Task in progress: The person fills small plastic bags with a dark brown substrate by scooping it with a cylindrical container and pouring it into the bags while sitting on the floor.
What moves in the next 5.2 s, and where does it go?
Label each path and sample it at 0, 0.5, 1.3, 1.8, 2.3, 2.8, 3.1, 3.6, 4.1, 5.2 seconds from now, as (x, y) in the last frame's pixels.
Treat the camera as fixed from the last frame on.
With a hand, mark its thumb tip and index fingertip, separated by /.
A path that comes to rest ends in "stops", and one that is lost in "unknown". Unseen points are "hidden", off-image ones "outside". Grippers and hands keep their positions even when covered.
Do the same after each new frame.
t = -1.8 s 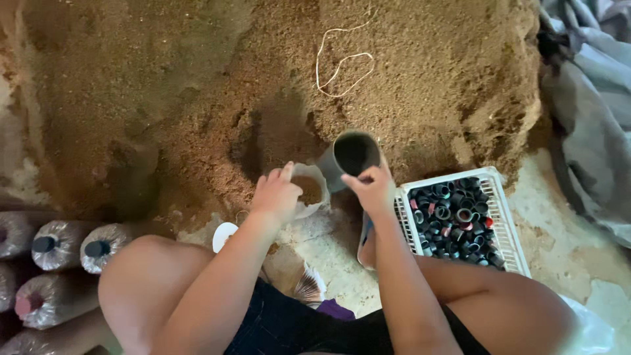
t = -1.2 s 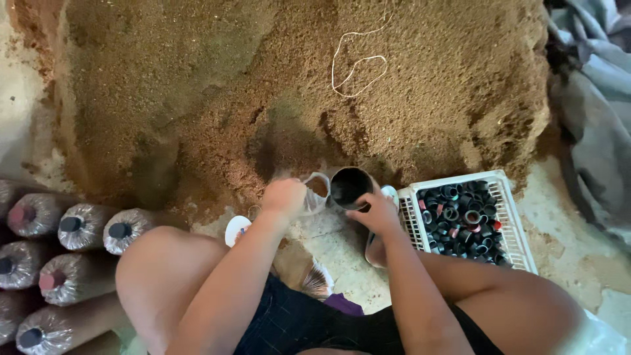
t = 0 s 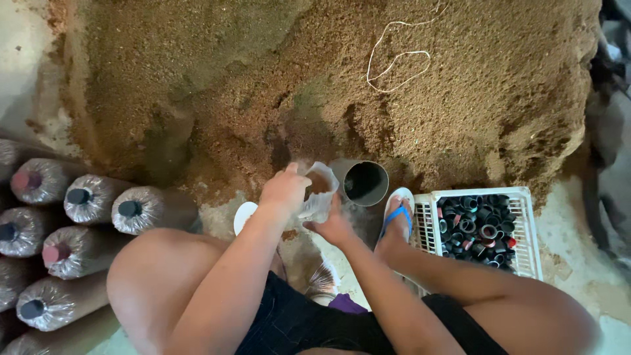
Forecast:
open clear plastic bag of substrate: (315, 192) (312, 187) (312, 191) (311, 191) (308, 192) (311, 205) (306, 190) (292, 177) (300, 171) (309, 182)
left hand: (300, 193)/(311, 192) (319, 190)/(319, 201) (313, 191)/(319, 199) (325, 200)/(322, 200) (321, 194)/(322, 194) (294, 220)/(294, 206) (276, 207)/(275, 210) (292, 211)/(278, 182) (287, 206)/(272, 182) (326, 188)/(326, 185)
right hand: (301, 220)/(333, 187) (305, 200)/(324, 172) (307, 206)/(318, 182) (303, 206)/(306, 179) (300, 201)/(306, 176) (319, 195)/(319, 169) (316, 185)/(311, 168) (292, 177)/(295, 173) (309, 170)/(303, 163) (303, 212)/(319, 187)

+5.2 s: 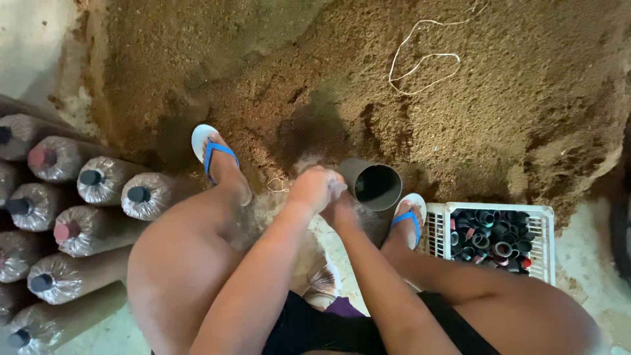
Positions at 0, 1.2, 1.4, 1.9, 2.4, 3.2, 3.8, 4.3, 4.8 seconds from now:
open clear plastic bag of substrate: (320, 180) (315, 178) (312, 177) (310, 176) (307, 171) (304, 181) (304, 179) (308, 183) (308, 177)
left hand: (336, 189)/(337, 187) (331, 196)/(329, 195) (329, 197)/(329, 198) (327, 174)/(327, 178) (274, 154)/(287, 144) (284, 169)/(290, 174) (290, 172)/(292, 170) (310, 196)/(303, 162) (313, 191)/(314, 187)
right hand: (312, 210)/(330, 186) (305, 191)/(328, 167) (307, 195)/(323, 164) (311, 190)/(308, 181) (307, 165)/(326, 137) (313, 183)/(309, 180) (300, 178)/(323, 157) (308, 206)/(321, 166) (313, 186)/(322, 169)

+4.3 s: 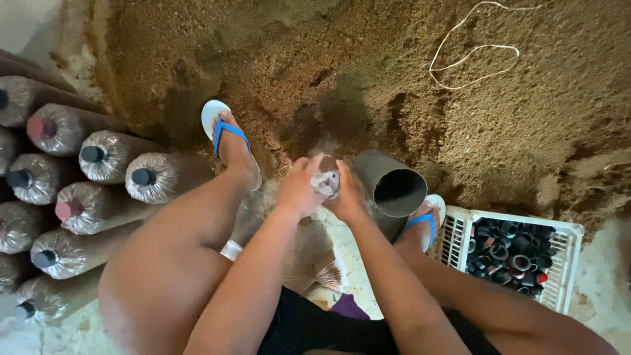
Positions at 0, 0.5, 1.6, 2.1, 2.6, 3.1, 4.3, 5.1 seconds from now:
open clear plastic bag of substrate: (323, 177) (324, 168) (324, 168) (311, 169) (317, 168) (310, 177) (325, 173) (324, 174)
left hand: (325, 193)/(321, 154) (328, 187)/(329, 182) (300, 181)/(302, 161) (297, 186)/(294, 176) (305, 199)/(288, 176) (307, 210)/(287, 174) (324, 188)/(326, 190) (336, 188)/(338, 190)
right hand: (321, 202)/(339, 160) (327, 177)/(338, 159) (320, 167)/(332, 139) (316, 164)/(340, 131) (324, 164)/(333, 137) (315, 185)/(319, 151) (321, 189)/(326, 157) (325, 195)/(334, 161)

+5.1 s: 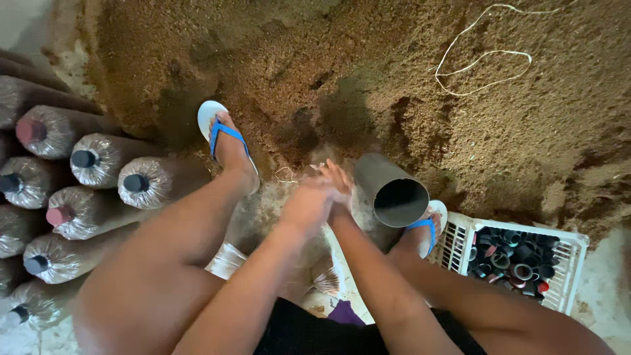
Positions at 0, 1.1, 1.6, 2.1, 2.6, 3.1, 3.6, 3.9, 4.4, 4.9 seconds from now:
left hand: (336, 198)/(339, 200) (314, 198)/(324, 188) (329, 206)/(329, 210) (304, 168)/(305, 160) (283, 156)/(285, 160) (299, 160)/(298, 167) (284, 159)/(288, 168) (299, 164)/(299, 175) (326, 193)/(313, 181) (307, 182)/(306, 170)
right hand: (326, 201)/(336, 166) (315, 184)/(323, 159) (307, 188)/(312, 168) (312, 174)/(314, 172) (326, 174)/(325, 164) (313, 168)/(320, 155) (323, 158)/(325, 155) (311, 173)/(313, 171) (321, 195)/(330, 162) (364, 185)/(365, 172)

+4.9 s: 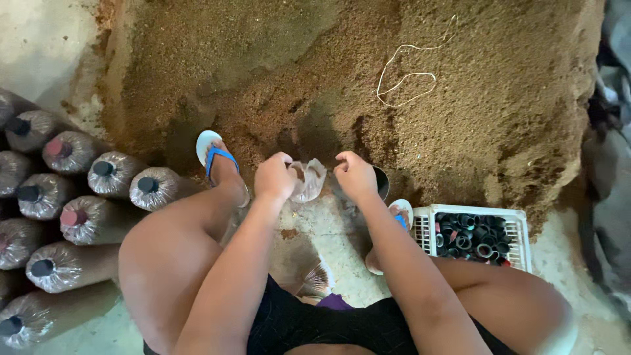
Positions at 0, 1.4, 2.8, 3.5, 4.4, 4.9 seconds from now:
gray cylindrical pipe scoop: (378, 183) (378, 183) (361, 192) (368, 182) (361, 250) (378, 214)
left hand: (293, 169)/(291, 162) (292, 181)/(292, 165) (348, 215)/(343, 213) (365, 194)/(355, 160) (383, 237)/(357, 230) (380, 229)/(362, 201)
right hand: (338, 168)/(337, 160) (331, 187)/(327, 165) (351, 227)/(363, 226) (368, 191)/(391, 173) (357, 241)/(376, 241) (370, 205)/(394, 211)

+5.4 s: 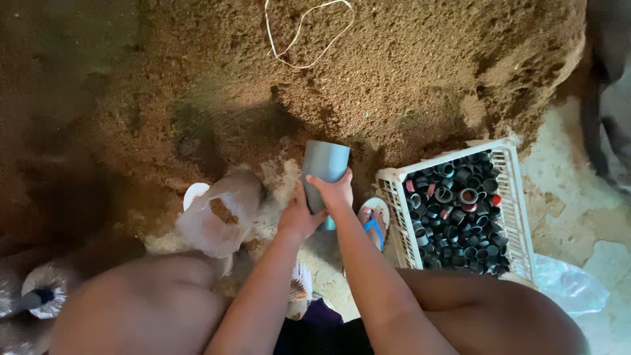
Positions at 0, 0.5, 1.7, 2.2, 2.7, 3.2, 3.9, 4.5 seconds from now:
gray cylindrical pipe scoop: (325, 182) (296, 181) (268, 252) (261, 258) (241, 253) (239, 241) (281, 239) (324, 227)
open clear plastic bag of substrate: (224, 212) (224, 212) (223, 215) (218, 219) (212, 228) (208, 233) (226, 229) (228, 211)
left hand: (329, 211)/(298, 183) (309, 225)/(279, 197) (205, 243)/(200, 206) (211, 248)/(197, 200) (206, 252)/(204, 228) (195, 256)/(195, 249) (221, 249)/(210, 208) (325, 228)/(307, 209)
right hand: (306, 176)/(347, 168) (280, 179)/(318, 156) (261, 286)/(236, 198) (261, 295)/(212, 225) (244, 291)/(187, 238) (255, 273)/(184, 239) (270, 276)/(233, 198) (310, 210)/(346, 198)

